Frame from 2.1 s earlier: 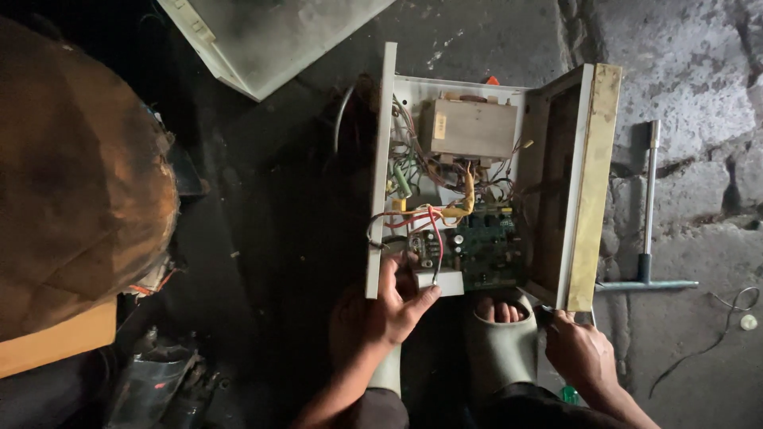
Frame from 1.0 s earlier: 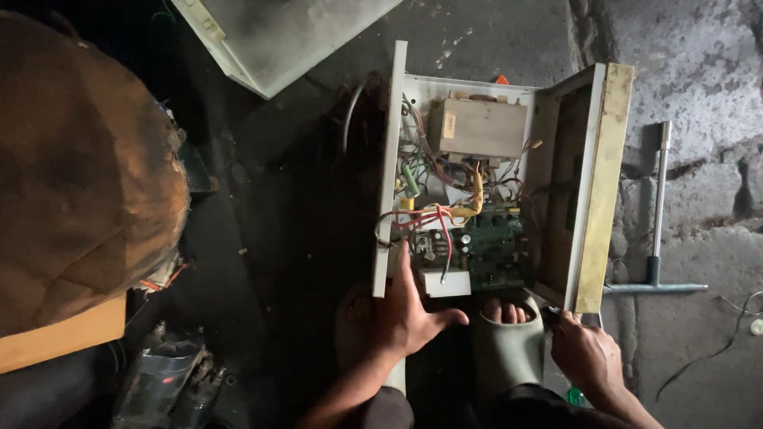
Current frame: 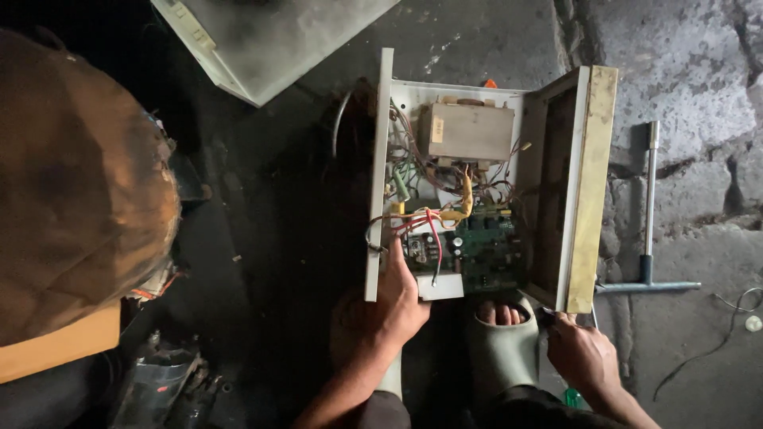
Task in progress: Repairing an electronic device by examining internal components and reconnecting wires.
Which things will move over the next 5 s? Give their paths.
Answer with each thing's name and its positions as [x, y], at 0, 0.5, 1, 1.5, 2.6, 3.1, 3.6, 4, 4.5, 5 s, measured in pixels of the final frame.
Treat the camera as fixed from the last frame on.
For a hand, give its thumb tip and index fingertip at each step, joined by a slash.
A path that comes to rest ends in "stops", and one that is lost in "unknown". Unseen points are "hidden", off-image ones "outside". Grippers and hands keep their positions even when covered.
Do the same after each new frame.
green circuit board with white heat sinks: [467, 253] [467, 253] [467, 253] [467, 246] [468, 241] [466, 230] stops
left hand: [433, 289]/[395, 238] [416, 278]/[408, 253] [408, 264]/[410, 253] [417, 272]/[398, 243] [422, 294]/[407, 251] [427, 301]/[402, 254] [427, 310]/[412, 269] [421, 291]/[418, 274] [420, 287]/[419, 272] [432, 286]/[416, 250]
right hand: [556, 332]/[555, 325] [462, 329]/[449, 270] [447, 293]/[437, 263] [445, 299]/[429, 258] [447, 288]/[439, 261] [443, 282]/[440, 260] [468, 284]/[449, 277] [441, 276]/[424, 266] [440, 276]/[430, 256] [441, 281]/[429, 255]

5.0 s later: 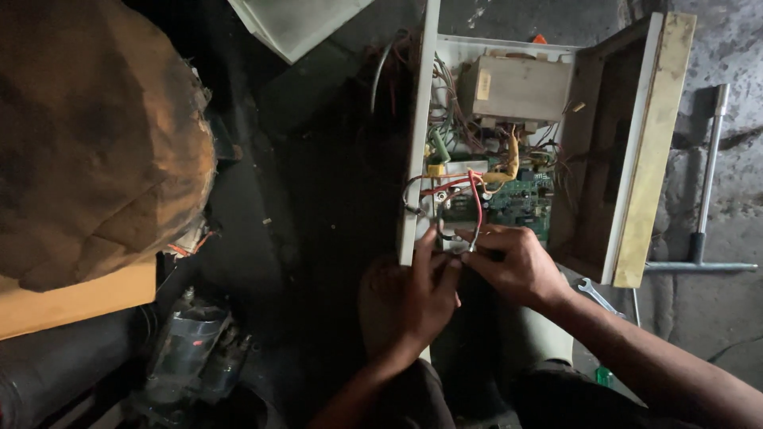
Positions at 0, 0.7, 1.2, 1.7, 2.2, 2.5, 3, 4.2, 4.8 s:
orange-brown wire with dark sleeved end: [412, 180] [412, 180] [412, 180] [412, 180] [412, 180] [412, 180] [412, 180] [422, 190] [443, 202]
black wire with ring terminal: [440, 226] [441, 224] [442, 223] hidden hidden hidden [450, 214] [459, 221] [445, 222]
left hand: [456, 264]/[440, 225] [454, 249]/[441, 224] [457, 252]/[442, 223] [464, 226]/[434, 198] [464, 228]/[443, 199] [455, 234]/[436, 209] [454, 235]/[452, 217] [424, 219]/[424, 198] [427, 219]/[428, 203]
right hand: [466, 259]/[455, 231] [466, 269]/[442, 209] [479, 272]/[463, 228] [461, 241]/[450, 203] [465, 260]/[456, 202] [477, 258]/[456, 214] [477, 248]/[468, 242] [492, 241]/[485, 230] [484, 259]/[474, 216]

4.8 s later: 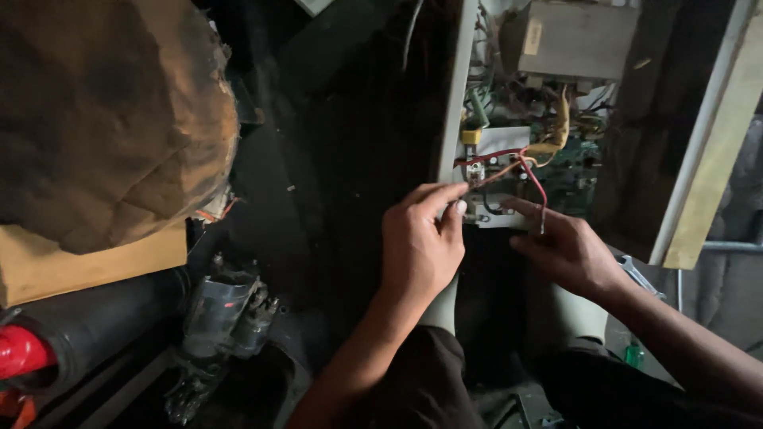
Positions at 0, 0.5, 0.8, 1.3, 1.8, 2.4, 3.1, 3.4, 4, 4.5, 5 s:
red wire with ring terminal: [539, 187] [537, 186] [537, 189] [535, 193] [542, 195] [522, 190] stops
orange-brown wire with dark sleeved end: [482, 184] [484, 191] [485, 193] [493, 196] [502, 207] [492, 201] stops
black wire with ring terminal: [485, 204] [485, 204] [485, 204] [485, 204] [482, 205] [474, 219] [482, 211] stops
left hand: [462, 202]/[464, 184] [474, 211]/[466, 196] [473, 212]/[473, 205] [482, 227]/[476, 221] [491, 232]/[488, 231] [488, 238]/[478, 213] [480, 229]/[477, 227] [476, 236]/[474, 231] [464, 237]/[455, 235] [468, 228]/[466, 221] [470, 221]/[465, 223]
right hand: [517, 247]/[508, 201] [524, 254]/[531, 195] [536, 245]/[524, 227] [557, 230]/[553, 256] [583, 213]/[568, 229] [540, 240]/[544, 237] [518, 232]/[515, 194] [512, 232]/[516, 190] [508, 233]/[514, 198] [509, 233]/[513, 198] [522, 223]/[514, 199]

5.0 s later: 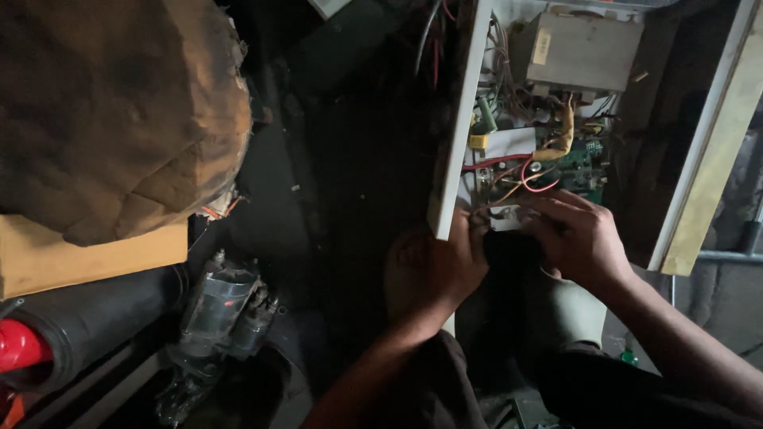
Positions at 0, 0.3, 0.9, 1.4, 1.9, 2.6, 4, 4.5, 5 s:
green circuit board with white heat sinks: [542, 176] [545, 179] [551, 183] [533, 183] [533, 184] [539, 181] [543, 182] [548, 199] [544, 204]
orange-brown wire with dark sleeved end: [501, 200] [501, 203] [513, 203] [499, 213] [496, 208] [503, 205] [498, 203] [488, 212] [461, 203]
left hand: [479, 220]/[474, 222] [482, 223]/[480, 213] [495, 234]/[480, 235] [491, 246]/[486, 229] [486, 240]/[476, 230] [483, 244]/[478, 232] [491, 242]/[484, 239] [487, 244]/[483, 234] [482, 257]/[467, 218]
right hand: [531, 222]/[523, 199] [517, 226]/[511, 206] [526, 209]/[523, 200] [527, 251]/[524, 202] [526, 244]/[525, 198] [531, 234]/[539, 202] [541, 231]/[556, 194] [534, 260]/[536, 259] [506, 260]/[509, 260]

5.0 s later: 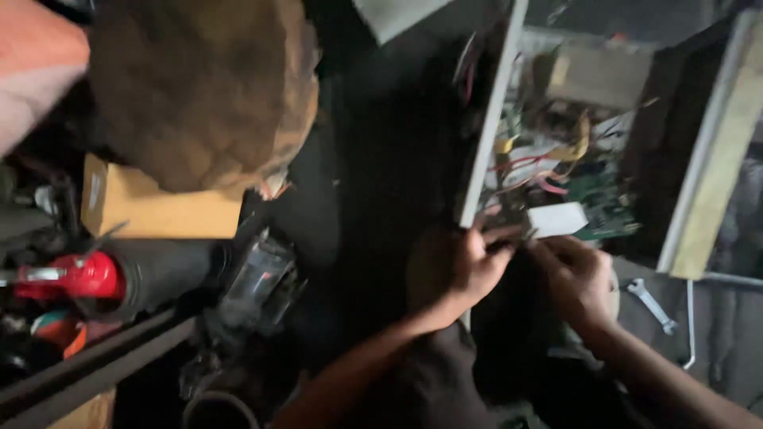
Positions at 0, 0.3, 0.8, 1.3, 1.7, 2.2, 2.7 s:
green circuit board with white heat sinks: [570, 193] [579, 202] [574, 200] [553, 206] [551, 210] [556, 209] [557, 209]
left hand: [512, 245]/[499, 210] [516, 262]/[499, 215] [511, 254]/[494, 215] [503, 252]/[485, 214] [500, 253]/[496, 228] [508, 253]/[509, 230] [510, 255]/[515, 236]
right hand: [535, 245]/[537, 247] [535, 247]/[539, 246] [527, 247]/[532, 252] [535, 261]/[536, 280] [534, 261]/[533, 274] [529, 266]/[518, 271] [531, 266]/[523, 271]

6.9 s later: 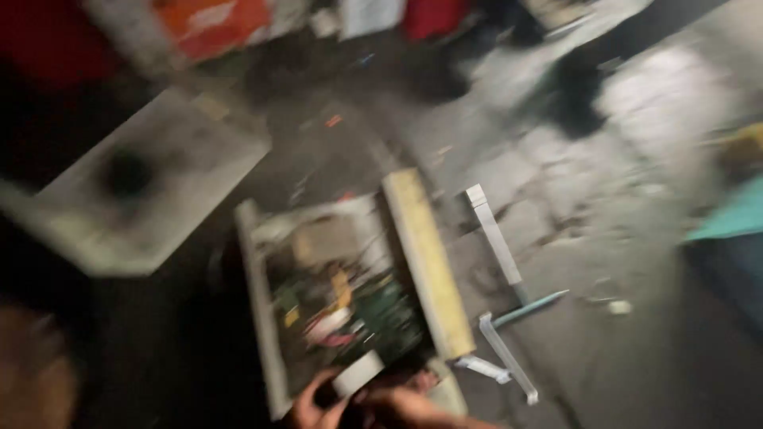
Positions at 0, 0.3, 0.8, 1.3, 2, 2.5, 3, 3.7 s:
right hand: [376, 397]/[370, 401] [362, 389]/[369, 412] stops

